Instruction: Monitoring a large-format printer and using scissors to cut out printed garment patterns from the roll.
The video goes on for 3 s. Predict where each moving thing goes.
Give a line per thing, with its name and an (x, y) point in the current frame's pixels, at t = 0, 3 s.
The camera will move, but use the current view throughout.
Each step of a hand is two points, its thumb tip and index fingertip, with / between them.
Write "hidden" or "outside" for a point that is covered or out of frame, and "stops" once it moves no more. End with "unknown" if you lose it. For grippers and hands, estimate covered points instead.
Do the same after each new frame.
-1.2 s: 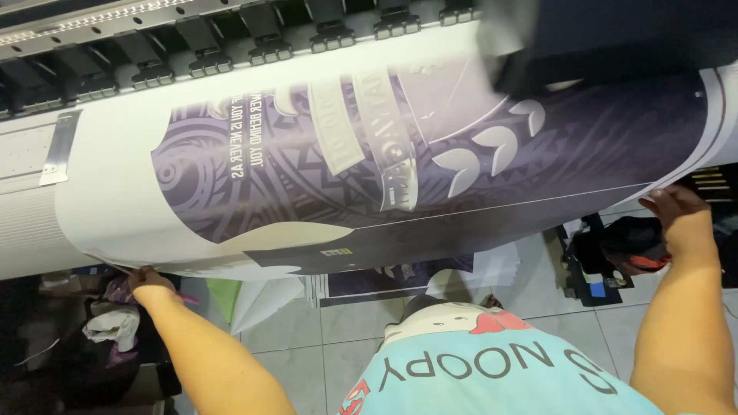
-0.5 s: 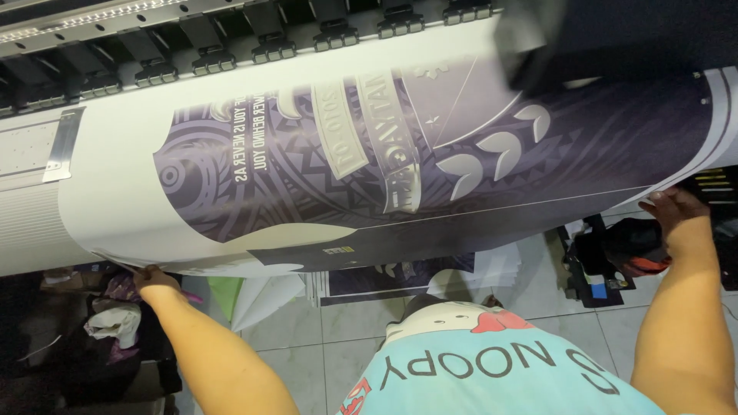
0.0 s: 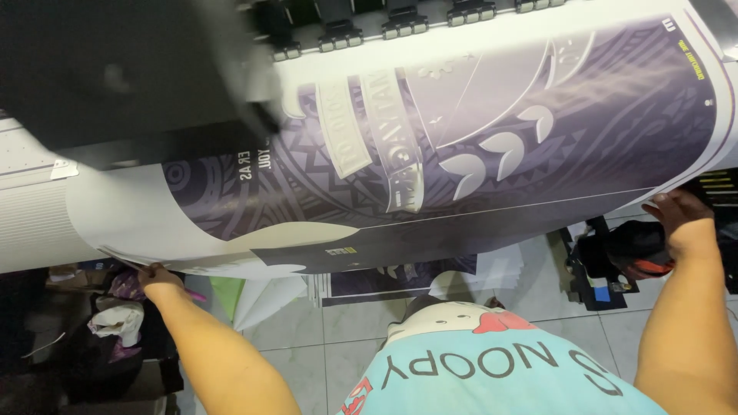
left hand: (135, 268)/(158, 264) (219, 298)/(185, 271)
right hand: (660, 192)/(664, 197) (641, 198)/(642, 200)

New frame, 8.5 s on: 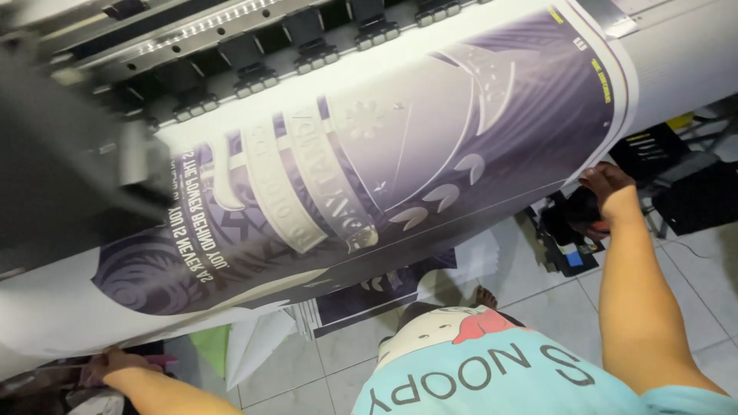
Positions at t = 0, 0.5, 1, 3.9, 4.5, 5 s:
purple printed paper sheet: (352, 202) (352, 206) (358, 187) (337, 203) (351, 185) (352, 186)
pink-handled scissors: (115, 363) (124, 355) (113, 359) outside (437, 379) (500, 404)
left hand: (173, 366)/(106, 343) (160, 347)/(108, 338) (59, 402)/(73, 379) (355, 410)/(355, 408) (406, 376)/(404, 367) (493, 396)/(490, 384)
right hand: (588, 168)/(589, 172) (588, 174)/(588, 173) (174, 355)/(147, 338) (540, 185)/(539, 182) (519, 178)/(516, 176) (506, 171)/(503, 169)

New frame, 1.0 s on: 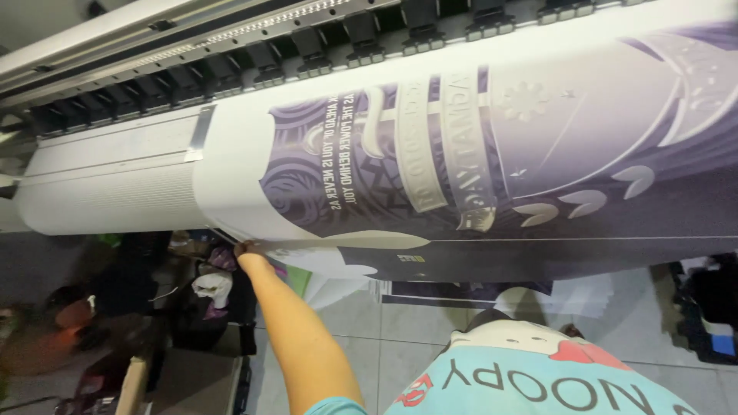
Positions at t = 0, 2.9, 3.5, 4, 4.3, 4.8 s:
purple printed paper sheet: (473, 173) (446, 183) (468, 168) (470, 168) (461, 174) (495, 178)
pink-handled scissors: (240, 247) (395, 381) (491, 390) outside (625, 352) (716, 218)
left hand: (202, 262)/(214, 250) (402, 378)/(402, 377) (461, 372)/(461, 363) outside (628, 348)/(625, 327) (717, 209)/(714, 195)
right hand: (273, 266)/(259, 246) (710, 232)/(709, 227) (680, 214)/(676, 211) (666, 200)/(661, 197) (648, 201)/(649, 195) (663, 213)/(654, 203)

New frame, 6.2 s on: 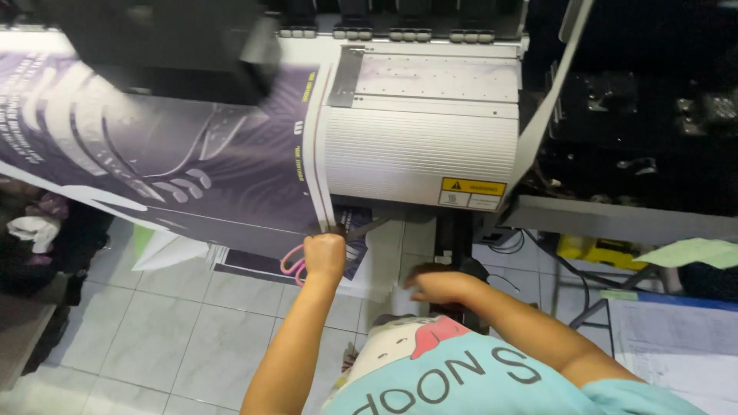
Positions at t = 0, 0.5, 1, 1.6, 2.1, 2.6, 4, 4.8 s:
purple printed paper sheet: (173, 161) (159, 157) (169, 155) (182, 127) (188, 138) (184, 131) (189, 131) (195, 129)
pink-handled scissors: (323, 251) (326, 251) (325, 246) (311, 253) (318, 250) (317, 252) (312, 259) (306, 262)
left hand: (332, 243)/(335, 247) (340, 248)/(345, 234) (337, 242)/(342, 231) (324, 244)/(330, 239) (325, 244)/(332, 235) (326, 243)/(330, 232) (319, 256)/(325, 243) (312, 261)/(321, 242)
right hand: (408, 297)/(409, 290) (453, 306)/(442, 302) (448, 302)/(441, 299) (440, 306)/(436, 306) (442, 305)/(431, 301) (436, 302)/(431, 300) (440, 308)/(430, 306) (435, 306)/(419, 301)

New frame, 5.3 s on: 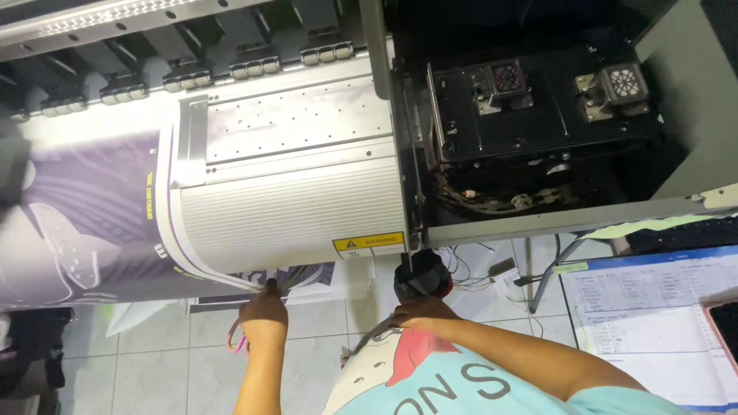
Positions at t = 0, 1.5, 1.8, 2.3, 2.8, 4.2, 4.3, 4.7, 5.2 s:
purple printed paper sheet: (75, 225) (131, 252) (126, 256) (145, 249) (147, 281) (199, 220) (198, 221) (202, 219) (237, 214)
pink-handled scissors: (261, 315) (282, 294) (279, 293) (285, 290) (291, 302) (336, 271) (334, 278) (338, 279) (344, 273)
left hand: (263, 310)/(271, 291) (290, 279)/(291, 261) (293, 277)/(295, 259) (296, 267)/(299, 257) (291, 317)/(292, 302) (305, 268)/(324, 252) (309, 263)/(323, 250) (322, 268)/(328, 263) (324, 269)/(329, 267)
right hand: (407, 318)/(390, 321) (402, 322)/(398, 317) (403, 320)/(400, 314) (395, 297)/(387, 292) (339, 314)/(347, 299) (352, 293)/(353, 268) (348, 301)/(349, 279) (355, 294)/(356, 277) (360, 288)/(360, 269)

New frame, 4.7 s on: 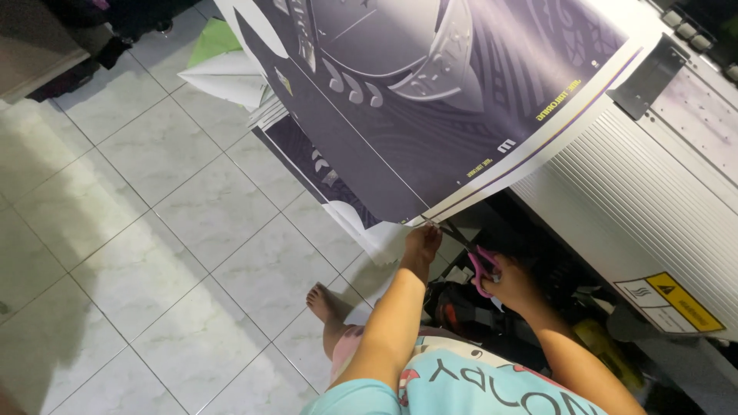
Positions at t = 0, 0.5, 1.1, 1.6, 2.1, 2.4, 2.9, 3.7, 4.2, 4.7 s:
purple printed paper sheet: (398, 92) (422, 119) (433, 134) (429, 141) (436, 139) stops
pink-handled scissors: (473, 254) (469, 253) (457, 249) (458, 248) (439, 235) (432, 228) (428, 225) (414, 215) (390, 199) (391, 195)
left hand: (427, 223)/(432, 224) (428, 225)/(428, 227) (424, 228)/(414, 233) (422, 229)/(422, 232) (422, 230)/(421, 235) (422, 233)/(417, 239) (421, 235)/(424, 237) (419, 241)/(418, 245) (412, 251)/(391, 255) (412, 260)/(393, 262)
right hand: (478, 279)/(486, 268) (474, 277)/(482, 263) (463, 268)/(468, 256) (465, 265)/(469, 253) (440, 251)/(449, 242) (436, 242)/(442, 234) (434, 240)/(440, 230) (420, 227)/(425, 220) (392, 214)/(401, 208) (393, 209)/(402, 203)

